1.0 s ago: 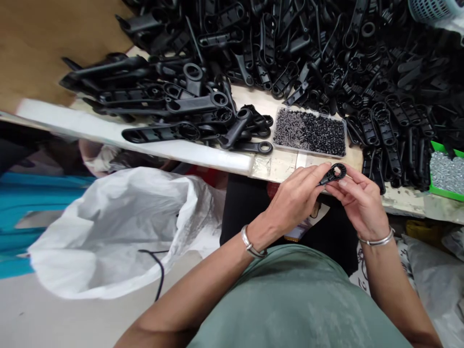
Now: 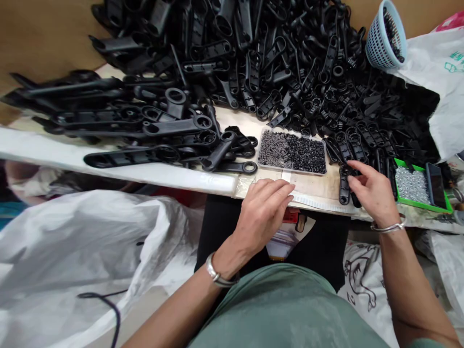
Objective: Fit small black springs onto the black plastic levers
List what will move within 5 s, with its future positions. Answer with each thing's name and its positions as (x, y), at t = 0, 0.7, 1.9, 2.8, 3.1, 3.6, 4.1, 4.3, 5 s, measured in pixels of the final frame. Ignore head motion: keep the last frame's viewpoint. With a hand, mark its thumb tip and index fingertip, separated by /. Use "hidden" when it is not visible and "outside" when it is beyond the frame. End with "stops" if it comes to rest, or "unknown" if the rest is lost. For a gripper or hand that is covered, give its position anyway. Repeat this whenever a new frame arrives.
black plastic lever: (219, 152) hidden (295, 190) (297, 194) (298, 193) (301, 189) (303, 192) (303, 195) (305, 190)
left hand: (290, 195)/(296, 188) (232, 150)/(235, 152) (288, 183)/(287, 188) (298, 198)/(297, 190) (298, 198)/(297, 191) (302, 195)/(300, 188) (303, 196)/(302, 189) stops
right hand: (349, 175)/(344, 160) (347, 171)/(346, 167) (308, 189)/(305, 181) (309, 196)/(306, 202) (309, 196)/(306, 200) (312, 192)/(306, 192) (315, 196)/(309, 198) (315, 199)/(310, 201) (315, 194)/(306, 193)

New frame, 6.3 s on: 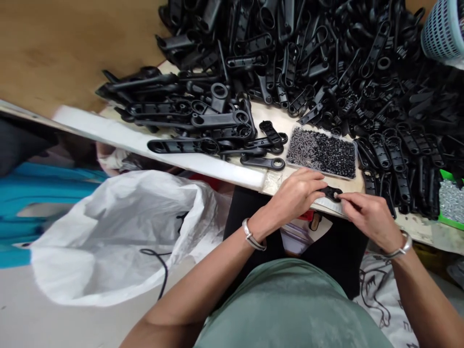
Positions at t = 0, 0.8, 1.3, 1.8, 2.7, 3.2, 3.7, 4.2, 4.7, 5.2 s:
small black spring: hidden hidden (347, 165) (323, 148) (331, 158) (330, 164) (330, 167) (327, 168) (327, 170) (339, 170)
left hand: (327, 192)/(327, 187) (307, 142)/(309, 153) (304, 144)/(315, 150) (322, 144)/(318, 138) (330, 159)/(329, 152) (331, 164)/(329, 159) (331, 174)/(330, 163) (327, 171)/(328, 166) (325, 177)/(328, 162) (314, 169)/(321, 159)
right hand: (345, 199)/(336, 198) (340, 158)/(334, 158) (347, 165)/(347, 161) (324, 150)/(326, 144) (330, 160)/(332, 157) (331, 165)/(326, 166) (332, 168)/(328, 168) (329, 172)/(325, 170) (332, 173)/(327, 173) (338, 171)/(335, 171)

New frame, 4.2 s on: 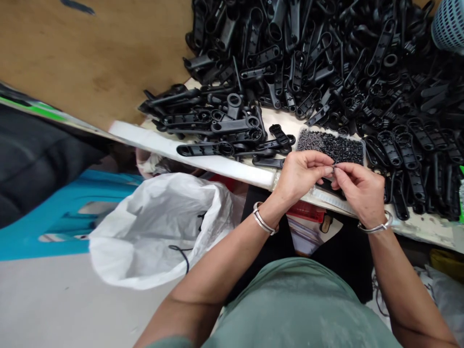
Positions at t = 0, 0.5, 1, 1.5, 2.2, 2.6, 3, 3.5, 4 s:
black plastic lever: (331, 188) (331, 188) (331, 188) (332, 190) (332, 198) (335, 195) (340, 201) (341, 191) (336, 187)
small black spring: (334, 166) (334, 168) (346, 168) hidden hidden hidden hidden hidden hidden
left hand: (333, 169)/(334, 164) (331, 174)/(334, 160) (321, 167)/(327, 158) (320, 188)/(325, 183) (314, 175)/(318, 179) (309, 189)/(312, 185) (289, 168)/(295, 170) (306, 173)/(295, 181) (304, 170)/(294, 178)
right hand: (336, 170)/(332, 168) (338, 171)/(333, 171) (345, 168)/(342, 169) (350, 178)/(350, 179) (346, 195)/(340, 196) (351, 192)/(343, 191) (353, 196)/(348, 193) (355, 188)/(351, 186) (368, 189)/(367, 185)

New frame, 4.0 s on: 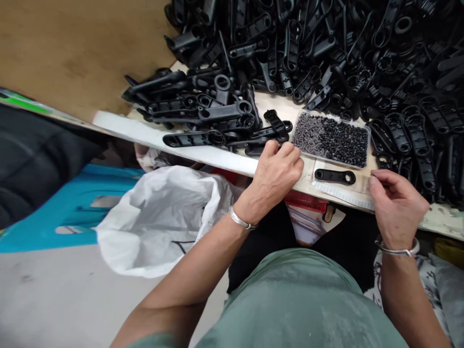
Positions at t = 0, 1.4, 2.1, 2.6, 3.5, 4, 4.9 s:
small black spring: hidden (340, 190) (341, 193) (340, 195) (340, 193) (343, 195) (349, 181)
left hand: (302, 159)/(292, 169) (332, 190)/(335, 196) (333, 192)/(337, 200) (331, 193)/(335, 199) (335, 192)/(340, 197) (334, 195)/(335, 193) (325, 185)/(328, 189)
right hand: (372, 178)/(371, 174) (339, 194)/(341, 190) (342, 195)/(340, 195) (342, 197)/(342, 196) (344, 198)/(335, 198) (349, 196)/(344, 199) (353, 181)/(350, 183)

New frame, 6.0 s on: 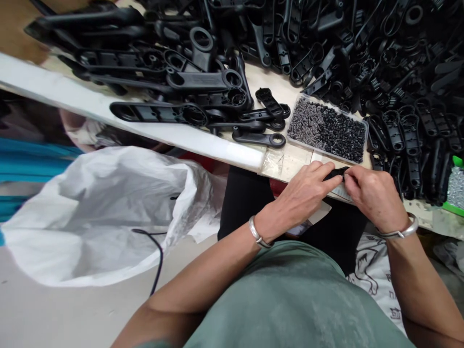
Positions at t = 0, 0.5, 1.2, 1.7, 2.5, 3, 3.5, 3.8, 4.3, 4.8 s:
black plastic lever: (335, 174) (337, 173) (364, 185) (365, 181) (392, 176) (383, 177) stops
black plastic lever: (260, 137) (260, 137) (260, 137) (260, 137) (260, 137) (260, 137) (274, 130) (297, 136) (327, 176) (325, 175)
left hand: (329, 183)/(338, 183) (327, 184)/(334, 184) (333, 190)/(354, 185) (325, 192)/(349, 184) (230, 123)/(232, 114) (266, 138)/(259, 148) (263, 129)/(261, 147) (284, 131)/(279, 146) (321, 155)/(312, 166) (311, 141)/(309, 150)
right hand: (348, 175)/(347, 182) (347, 178)/(342, 182) (366, 184)/(361, 170) (357, 179)/(353, 163) (379, 157)/(374, 144) (384, 157)/(378, 149) (368, 178)/(364, 173) (363, 175)/(362, 171) (338, 152)/(337, 156) (334, 149)/(335, 157)

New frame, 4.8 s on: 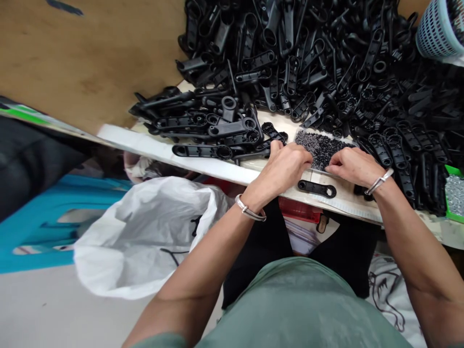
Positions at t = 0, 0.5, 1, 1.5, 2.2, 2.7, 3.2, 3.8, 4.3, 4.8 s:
small black spring: hidden hidden hidden (339, 148) (336, 152) (334, 151) (333, 155) (349, 150) (343, 162) hidden
left hand: (308, 163)/(307, 170) (310, 161)/(311, 169) (308, 160)/(309, 166) (334, 149)/(340, 151) (334, 154)/(334, 159) (331, 149)/(332, 156) (329, 156)/(333, 157) (320, 147)/(321, 144) (336, 161)/(342, 164) (321, 170)/(327, 172)
right hand: (330, 167)/(331, 173) (335, 166)/(332, 171) (336, 161)/(333, 166) (337, 148)/(336, 157) (334, 154)/(335, 162) (331, 154)/(331, 159) (332, 155)/(333, 162) (344, 149)/(347, 156) (346, 160)/(347, 169) (348, 168)/(347, 171)

